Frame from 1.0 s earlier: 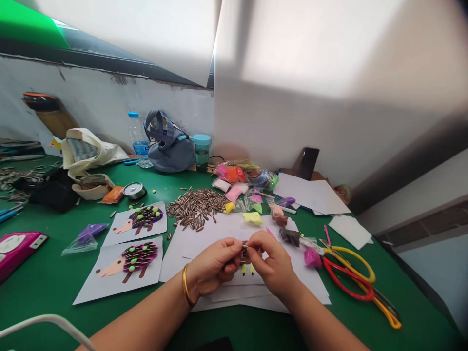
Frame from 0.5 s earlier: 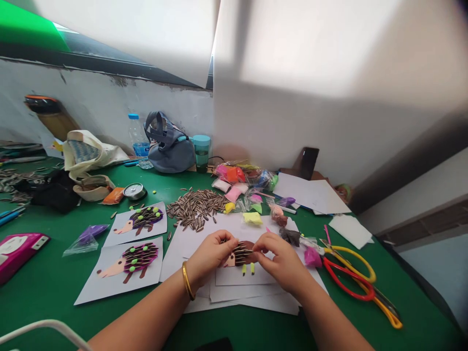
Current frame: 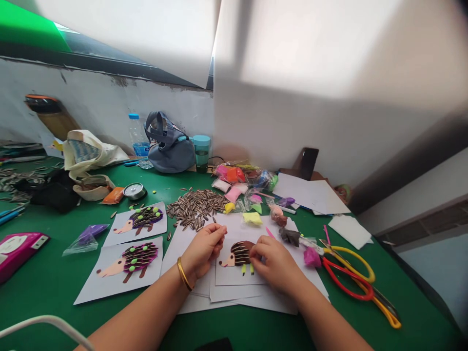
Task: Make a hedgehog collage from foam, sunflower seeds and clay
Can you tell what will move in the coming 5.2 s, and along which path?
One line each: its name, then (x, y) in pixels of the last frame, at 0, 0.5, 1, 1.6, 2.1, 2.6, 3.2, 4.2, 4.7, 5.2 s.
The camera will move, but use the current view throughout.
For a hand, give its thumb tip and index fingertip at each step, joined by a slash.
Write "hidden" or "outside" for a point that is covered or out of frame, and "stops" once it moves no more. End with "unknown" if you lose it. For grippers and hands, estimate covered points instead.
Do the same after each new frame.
handful of sunflower seeds: hidden hidden hidden (224, 249) (220, 246) (210, 239) (211, 239) (220, 244) (217, 244) (212, 237)
single sunflower seed: hidden hidden hidden hidden (252, 245) (250, 259) (248, 260) hidden hidden hidden
single sunflower seed: hidden hidden hidden hidden hidden hidden hidden hidden (252, 231) (247, 241)
left hand: (230, 228)/(223, 234) (231, 229)/(224, 235) (230, 229)/(223, 236) (220, 222)/(236, 227) (218, 223)/(230, 226) (212, 222)/(216, 225) (213, 223)/(217, 226) (215, 221)/(231, 223) (213, 221)/(225, 223) (213, 221)/(216, 228)
right hand: (256, 257)/(252, 261) (253, 256)/(250, 261) (255, 260)/(253, 259) (234, 263)/(230, 253) (258, 246)/(250, 245) (259, 260)/(252, 262) (253, 260)/(248, 264) (249, 245)/(240, 239) (258, 229)/(251, 228) (255, 241)/(248, 242)

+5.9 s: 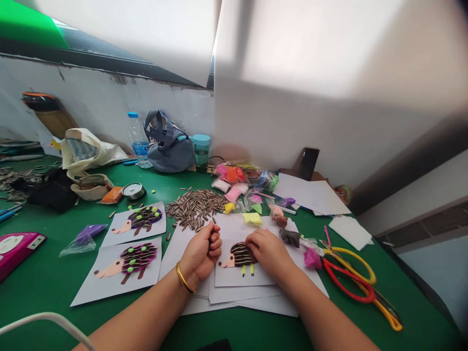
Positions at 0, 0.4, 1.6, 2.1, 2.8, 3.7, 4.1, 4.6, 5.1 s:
handful of sunflower seeds: (211, 237) (211, 237) (220, 248) (211, 241) (212, 241) (212, 241) (221, 247) (221, 252) (209, 241)
single sunflower seed: hidden hidden (250, 227) (249, 237) (247, 240) (246, 240) hidden hidden hidden
single sunflower seed: hidden hidden hidden hidden hidden hidden hidden (249, 231) (254, 242)
left hand: (214, 222)/(217, 229) (215, 223)/(217, 229) (218, 223)/(234, 226) (209, 222)/(219, 223) (211, 222)/(220, 223) (211, 223)/(220, 224) (216, 222)/(233, 224) (220, 224)/(236, 228) (209, 221)/(216, 224)
right hand: (251, 242)/(246, 246) (249, 242)/(244, 246) (256, 236)/(249, 230) (254, 238)/(250, 238) (250, 238)/(247, 242) (250, 238)/(247, 241) (239, 243)/(232, 238) (256, 234)/(249, 232) (261, 242)/(255, 244)

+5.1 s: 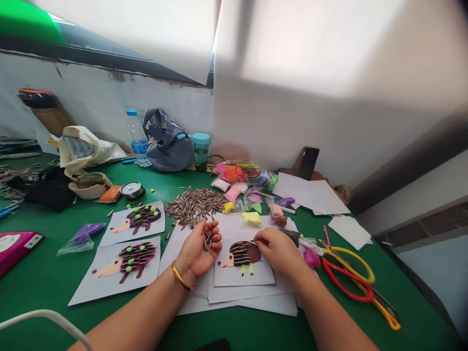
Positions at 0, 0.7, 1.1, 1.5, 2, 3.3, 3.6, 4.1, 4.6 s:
handful of sunflower seeds: (208, 241) (208, 240) (208, 240) (209, 241) (220, 247) hidden hidden hidden hidden
single sunflower seed: hidden hidden hidden hidden hidden (259, 235) (253, 247) (250, 245) (248, 246)
left hand: (208, 221)/(215, 223) (208, 222)/(214, 224) (209, 222)/(216, 224) (208, 221)/(215, 224) (214, 221)/(232, 222) (228, 227)/(229, 233) (223, 224)/(223, 229) stops
right hand: (260, 241)/(254, 243) (255, 242)/(250, 245) (254, 241)/(249, 245) (257, 239)/(251, 241) (235, 251)/(229, 244) (265, 239)/(255, 233) (261, 249)/(253, 250) (255, 247)/(250, 250) (253, 247)/(248, 249)

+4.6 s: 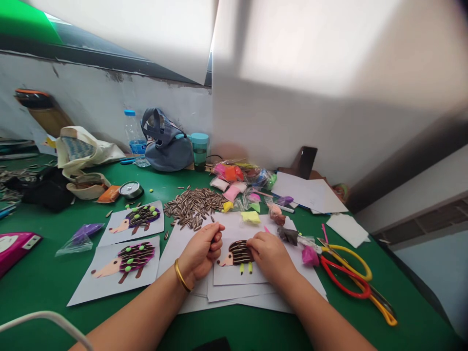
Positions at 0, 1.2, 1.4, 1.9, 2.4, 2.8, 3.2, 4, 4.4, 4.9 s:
handful of sunflower seeds: hidden (224, 257) (213, 243) (209, 241) (209, 240) (209, 240) (214, 246) (226, 263) (223, 256) (210, 243)
single sunflower seed: hidden (247, 239) (260, 228) (252, 249) (250, 248) (249, 247) (249, 247) hidden hidden hidden
left hand: (221, 224)/(223, 228) (222, 226)/(244, 233) (210, 219)/(225, 220) (206, 219)/(219, 219) unknown
right hand: (252, 246)/(247, 248) (258, 244)/(247, 242) (267, 236)/(259, 229) (258, 250)/(253, 252) (255, 249)/(251, 251) (254, 249)/(249, 252) (254, 249)/(249, 252) (236, 255)/(227, 245) (254, 247)/(246, 242) (258, 252)/(254, 255)

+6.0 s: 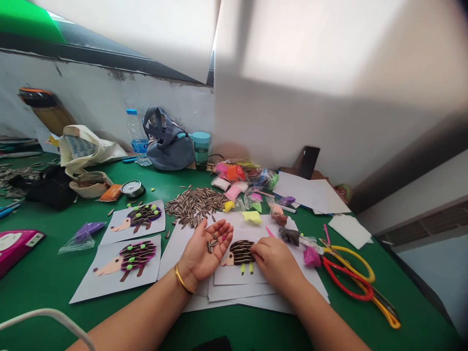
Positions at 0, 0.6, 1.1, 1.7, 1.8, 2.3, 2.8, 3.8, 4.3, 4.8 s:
handful of sunflower seeds: (212, 244) (223, 262) (216, 246) (213, 246) (213, 246) (213, 246) (213, 246) (229, 260) (212, 244) (212, 243)
single sunflower seed: hidden hidden (261, 245) (257, 255) (256, 256) (255, 256) (255, 257) hidden hidden hidden
single sunflower seed: hidden hidden hidden hidden hidden hidden hidden (255, 243) (260, 254) (258, 258)
left hand: (210, 219)/(223, 221) (224, 227)/(243, 234) (213, 220)/(229, 224) (210, 219)/(225, 222) (210, 219)/(225, 222) (212, 220)/(226, 222) (212, 220)/(226, 222) (225, 228)/(249, 239) (209, 219)/(225, 221) (209, 218)/(224, 221)
right hand: (255, 253)/(251, 255) (230, 263)/(223, 254) (268, 246)/(262, 246) (264, 255)/(260, 257) (262, 255)/(259, 258) (260, 255)/(257, 258) (259, 256)/(257, 259) (263, 250)/(255, 244) (264, 254)/(261, 258) (264, 256)/(261, 262)

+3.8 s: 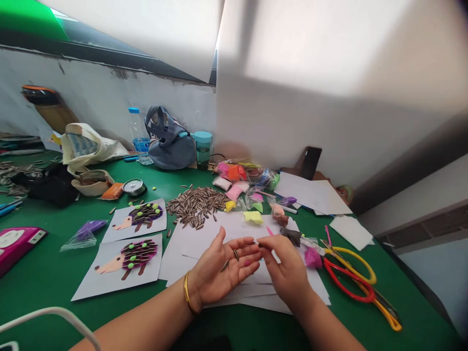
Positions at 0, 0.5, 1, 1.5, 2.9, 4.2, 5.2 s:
handful of sunflower seeds: (230, 259) (213, 244) (213, 243) (213, 243) (223, 250) (215, 236) (216, 235)
single sunflower seed: (257, 243) (261, 254) (259, 258) (258, 258) hidden hidden hidden
single sunflower seed: hidden hidden hidden hidden (243, 258) (260, 244) (257, 245)
left hand: (227, 228)/(250, 239) (210, 218)/(226, 221) (210, 218)/(225, 221) (210, 218)/(226, 221) (218, 223)/(238, 228) (205, 216)/(223, 218) (207, 217)/(224, 219)
right hand: (264, 250)/(257, 244) (265, 254)/(262, 258) (265, 256)/(262, 262) (263, 257)/(261, 262) (250, 259)/(245, 258) (261, 244)/(260, 246) (260, 244)/(257, 248)

